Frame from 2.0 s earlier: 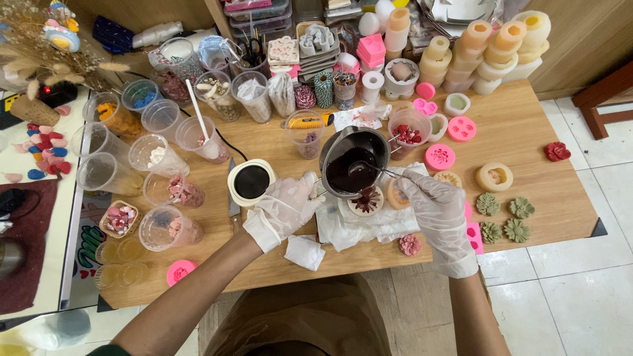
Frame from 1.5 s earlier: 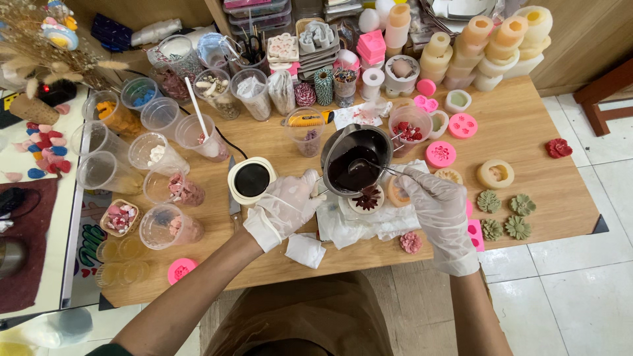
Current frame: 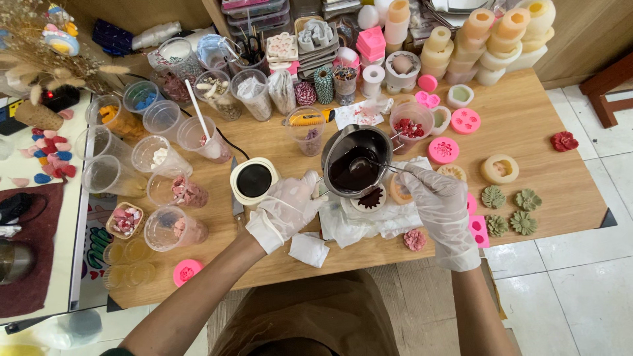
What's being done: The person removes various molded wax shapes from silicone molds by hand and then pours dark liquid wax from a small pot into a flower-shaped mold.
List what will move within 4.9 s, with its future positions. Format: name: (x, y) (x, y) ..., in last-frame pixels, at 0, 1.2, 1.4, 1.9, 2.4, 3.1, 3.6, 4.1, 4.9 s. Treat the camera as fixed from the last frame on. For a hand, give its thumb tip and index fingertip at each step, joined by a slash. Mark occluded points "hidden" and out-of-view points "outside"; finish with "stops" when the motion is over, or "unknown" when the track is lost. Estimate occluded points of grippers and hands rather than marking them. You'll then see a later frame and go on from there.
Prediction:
small steel melting pot: (356, 160) (357, 159) (357, 159) (358, 159) (354, 156) (257, 160) (247, 173) (243, 166) (243, 166)
metal spoon with wire handle: (382, 165) (381, 165) (381, 164) (381, 163) (378, 159) (250, 149) stops
left hand: (325, 200)/(310, 187) (324, 200)/(310, 186) (325, 199)/(310, 187) (325, 199)/(310, 188) (327, 195)/(310, 189) (250, 199)/(242, 202) (247, 206)/(239, 212) (239, 207)/(208, 178) (293, 212)/(283, 178)
right hand: (406, 180)/(406, 168) (406, 179)/(406, 168) (406, 180)/(405, 168) (407, 179)/(406, 168) (406, 168)/(403, 158) (371, 184)/(374, 158) (365, 222)/(381, 170) (379, 224)/(404, 170) (399, 218)/(419, 165)

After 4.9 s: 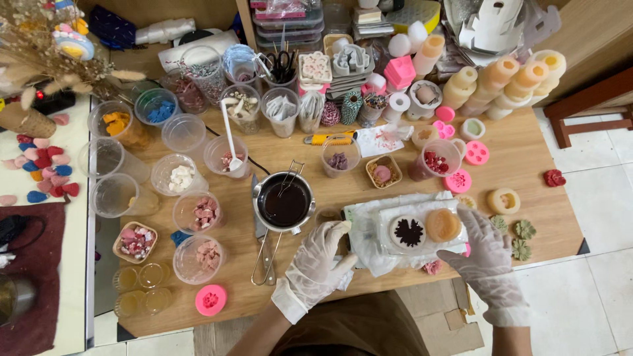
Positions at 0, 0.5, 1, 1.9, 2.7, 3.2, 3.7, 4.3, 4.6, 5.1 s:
metal spoon with wire handle: (289, 178) (289, 178) (289, 178) (289, 178) (289, 178) (279, 171) (294, 183) (311, 188) (316, 187) (428, 207)
left hand: (354, 258)/(345, 223) (393, 225)/(377, 199) (415, 251)/(379, 222) (409, 247)/(384, 222) (415, 247)/(380, 217) (354, 273)/(315, 258) (343, 278)/(307, 268) (354, 276)/(322, 263) (358, 277)/(329, 265) (372, 265)/(352, 250)
right hand: (440, 256)/(463, 209) (439, 251)/(443, 203) (431, 252)/(420, 197) (418, 246)/(406, 201) (426, 245)/(413, 191) (288, 167)/(284, 147) (295, 186)/(301, 180) (329, 187)/(335, 185) (329, 167)/(331, 168) (454, 202)/(455, 204)

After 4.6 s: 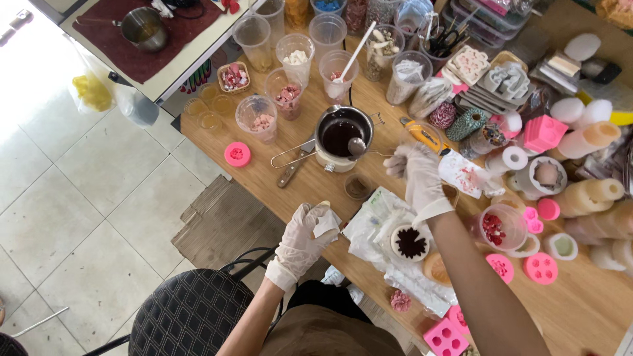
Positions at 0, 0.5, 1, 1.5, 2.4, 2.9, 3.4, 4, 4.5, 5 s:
metal spoon with wire handle: (375, 152) (441, 247) (432, 263) (438, 260) (444, 251) (434, 207) (372, 120) (365, 119) (368, 125) (368, 125)
left hand: (336, 235)/(327, 204) (355, 244)/(352, 219) (358, 243)/(355, 217) (358, 240)/(356, 221) (347, 211)/(360, 208) (377, 172)/(413, 175) (288, 191)/(319, 182) (302, 196)/(328, 193) (393, 270)/(398, 226) (391, 264)/(401, 223)
right hand: (400, 150)/(401, 151) (467, 266)/(467, 268) (443, 281)/(444, 286) (471, 270)/(471, 276) (483, 258)/(480, 263) (483, 205)/(482, 208) (392, 109)/(392, 114) (379, 132)/(383, 119) (436, 266)/(468, 236) (399, 272)/(435, 235)

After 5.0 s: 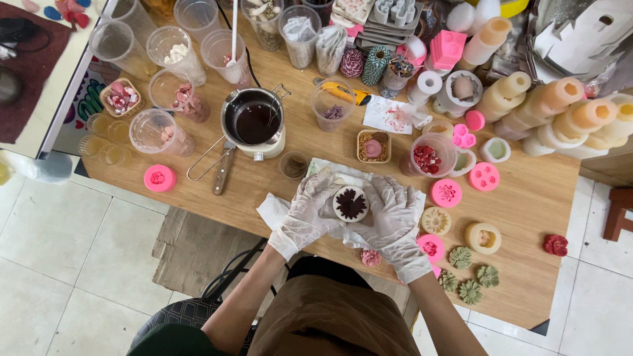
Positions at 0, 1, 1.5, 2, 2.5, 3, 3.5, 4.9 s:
white round flower mold: (350, 204) (369, 208) (443, 246) (531, 312) (553, 314) (550, 301) (537, 289) (533, 287)
left hand: (342, 226)/(337, 184) (357, 230)/(354, 185) (425, 269)/(432, 219) (507, 331)/(529, 284) (531, 332)/(552, 290) (533, 318)/(547, 278) (520, 305)/(535, 269) (488, 300)/(492, 270)
right hand: (349, 231)/(368, 184) (367, 232)/(390, 193) (436, 271)/(470, 235) (520, 334)/(559, 305) (542, 331)/(579, 306) (540, 315)/(575, 292) (526, 303)/(558, 282) (461, 262)/(466, 250)

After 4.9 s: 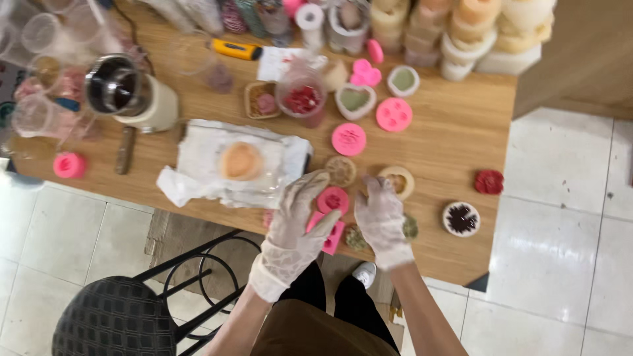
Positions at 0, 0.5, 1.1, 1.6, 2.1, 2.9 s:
beige round daisy mold: (340, 171) (347, 166) (103, 132) (101, 156) (46, 123) (46, 40)
left hand: (338, 216)/(326, 178) (177, 176)/(161, 147) (63, 115)/(112, 95) (63, 151)/(100, 120) (2, 123)/(39, 95) (50, 49)/(66, 41)
right hand: (361, 193)/(365, 179) (364, 163)/(368, 164) (129, 117)/(139, 106) (206, 104)/(200, 120) (159, 108)/(151, 111) (138, 106)/(137, 102)

